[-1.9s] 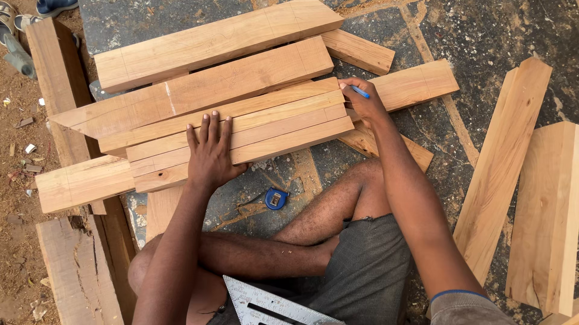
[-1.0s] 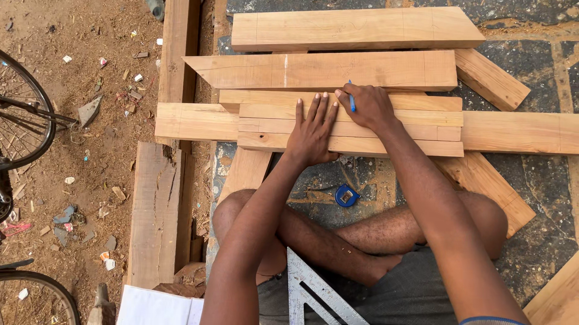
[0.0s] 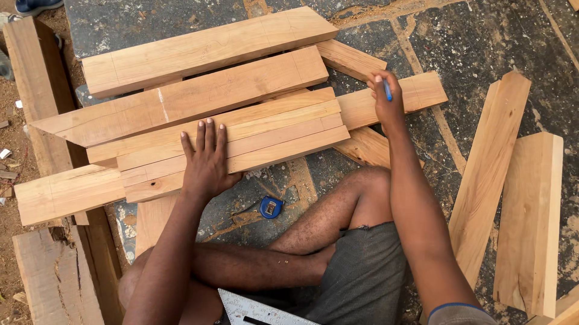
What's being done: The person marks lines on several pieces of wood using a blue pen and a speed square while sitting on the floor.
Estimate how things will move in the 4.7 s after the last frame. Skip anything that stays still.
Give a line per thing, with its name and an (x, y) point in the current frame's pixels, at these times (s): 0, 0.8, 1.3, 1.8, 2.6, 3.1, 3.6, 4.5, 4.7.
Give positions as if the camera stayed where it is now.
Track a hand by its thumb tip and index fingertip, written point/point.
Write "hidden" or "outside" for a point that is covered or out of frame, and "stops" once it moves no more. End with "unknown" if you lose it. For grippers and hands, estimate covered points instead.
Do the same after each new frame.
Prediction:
blue pen: (387, 89) (367, 69) (325, 88) (325, 86) (325, 88) (371, 86) (388, 122) (351, 129) (351, 130)
right hand: (378, 75)/(372, 72) (365, 49)/(347, 57) (313, 84)/(307, 89) (312, 87)/(309, 95) (309, 90)/(310, 99) (360, 75)/(351, 74) (382, 102)/(370, 97) (334, 135)/(334, 131) (333, 135)/(334, 131)

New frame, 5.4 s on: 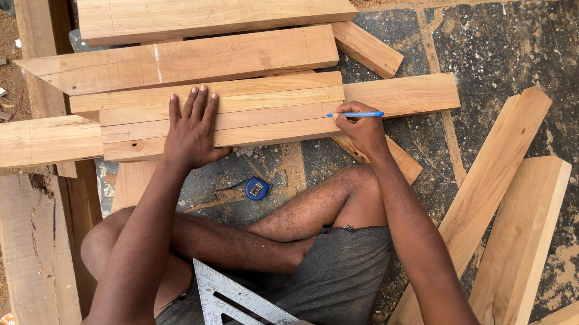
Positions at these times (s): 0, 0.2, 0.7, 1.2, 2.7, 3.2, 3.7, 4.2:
blue pen: (356, 115) (350, 102) (350, 98) (350, 98) (284, 123) (284, 122) (284, 125) (281, 126)
metal speed square: (231, 302) (231, 302) (231, 302) (231, 302) (240, 316) (207, 286) (199, 142) (226, 134)
left hand: (234, 152)/(212, 95) (233, 152)/(212, 94) (231, 152)/(211, 94) (232, 150)/(211, 92) outside outside/(193, 322) (180, 177)/(181, 168) (232, 168)/(233, 167)
right hand: (334, 117)/(337, 114) (331, 104)/(334, 101) (330, 101)/(332, 98) (331, 101)/(333, 98) (276, 152)/(276, 107) (277, 152)/(277, 106) (278, 154)/(277, 108) (273, 158)/(273, 111)

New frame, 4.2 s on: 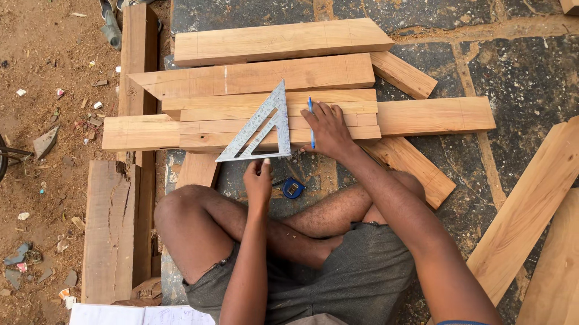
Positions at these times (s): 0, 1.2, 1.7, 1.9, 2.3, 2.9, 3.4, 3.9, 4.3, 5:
blue pen: (311, 123) (323, 120) (381, 128) (377, 125) (376, 123) (376, 123) (373, 124) (371, 123) (373, 122) (359, 77)
metal speed square: (265, 132) (286, 118) (311, 109) (324, 105) (329, 104) stops
left hand: (268, 159)/(269, 160) (282, 151)/(282, 101) (305, 144)/(308, 91) (319, 142)/(325, 90) (326, 141)/(331, 88) (327, 139)/(330, 88) (323, 141)/(329, 88) stops
right hand: (304, 151)/(305, 109) (313, 151)/(313, 106) (358, 144)/(374, 109) (359, 136)/(372, 107) (362, 128)/(368, 108) (361, 127)/(369, 106) (359, 129)/(367, 109) (359, 129)/(365, 109) (360, 127)/(366, 106) (353, 79)/(352, 75)

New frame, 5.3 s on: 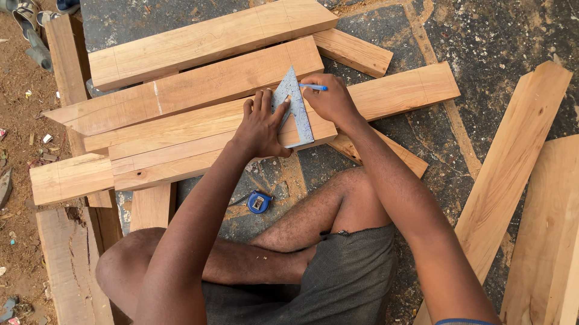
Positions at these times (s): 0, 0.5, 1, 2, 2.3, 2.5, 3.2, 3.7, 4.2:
blue pen: (313, 87) (315, 82) (343, 142) (326, 129) (329, 133) (328, 130) (227, 170) (226, 167) (210, 168)
metal speed square: (291, 115) (290, 114) (290, 114) (208, 178) (193, 163) (188, 158) (178, 152) (176, 151) (171, 152)
left hand: (288, 157)/(285, 101) (287, 157)/(284, 100) (288, 157)/(285, 101) (209, 197)/(220, 188) (197, 182)/(205, 184) (194, 175)/(204, 180) (187, 173)/(201, 174) (184, 176)/(197, 173) (183, 174)/(196, 172)
right hand: (305, 90)/(302, 83) (306, 83)/(303, 74) (329, 146)/(323, 131) (319, 154)/(313, 114) (324, 158)/(318, 118) (323, 155)/(316, 115) (217, 174)/(214, 164) (215, 171)/(218, 164) (204, 175)/(200, 160)

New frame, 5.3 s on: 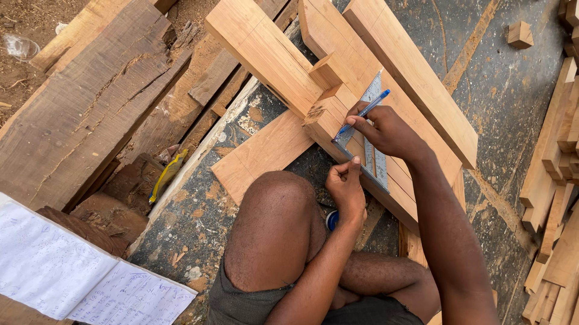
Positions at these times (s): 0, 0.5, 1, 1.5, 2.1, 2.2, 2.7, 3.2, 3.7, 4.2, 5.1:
blue pen: (363, 113) (374, 96) (384, 81) (406, 68) (435, 185) (433, 181) (426, 179) (433, 186) (420, 192) (419, 190) (415, 200)
metal speed square: (366, 135) (366, 138) (363, 142) (367, 143) (361, 153) (363, 155) (362, 157) (364, 158) (362, 157) stops
left hand: (356, 159)/(355, 166) (354, 162)/(353, 168) (353, 162)/(352, 168) (354, 166)/(352, 172) (356, 177)/(344, 178) stops
right hand: (349, 120)/(350, 127) (357, 103)/(356, 109) (369, 88)/(367, 95) (391, 72)/(391, 74) (418, 174)/(418, 170) (416, 171)/(416, 168) (411, 173)/(412, 170) (415, 176)/(416, 176) (404, 185)/(406, 183) (405, 183)/(407, 180) (399, 194)/(399, 192)

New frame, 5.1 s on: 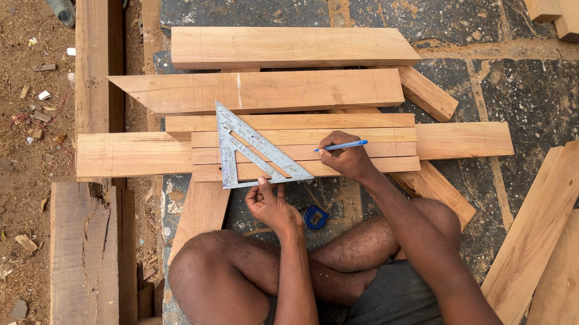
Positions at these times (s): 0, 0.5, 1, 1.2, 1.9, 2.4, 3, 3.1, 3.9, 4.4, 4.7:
blue pen: (342, 146) (353, 160) (348, 162) (350, 161) (414, 170) (413, 175) (448, 195) (447, 190) (430, 132) (440, 162) (440, 162)
metal speed square: (251, 155) (250, 154) (248, 154) (248, 154) (248, 152) (247, 164) (249, 167) (246, 158) (220, 117) (333, 121) (336, 119)
short wooden plank with a dark knot: (307, 169) (307, 169) (307, 169) (307, 169) (303, 167) (299, 174) (312, 168) (310, 160) (312, 123) (297, 126) (297, 126)
left hand: (260, 182)/(260, 185) (258, 180)/(258, 185) (258, 180)/(257, 184) (257, 180)/(256, 185) (253, 176)/(252, 182) (253, 177)/(248, 176) (250, 187)/(260, 176) (245, 177)/(252, 169) (231, 128)/(221, 130) (338, 149)/(346, 142) (337, 149)/(342, 141)
right hand: (321, 154)/(321, 151) (333, 170)/(331, 165) (328, 170)/(327, 166) (331, 170)/(332, 167) (399, 161)/(410, 158) (398, 167)/(397, 166) (433, 181)/(425, 165) (433, 177)/(429, 159) (419, 123)/(426, 110) (433, 145)/(432, 137) (432, 145)/(432, 136)

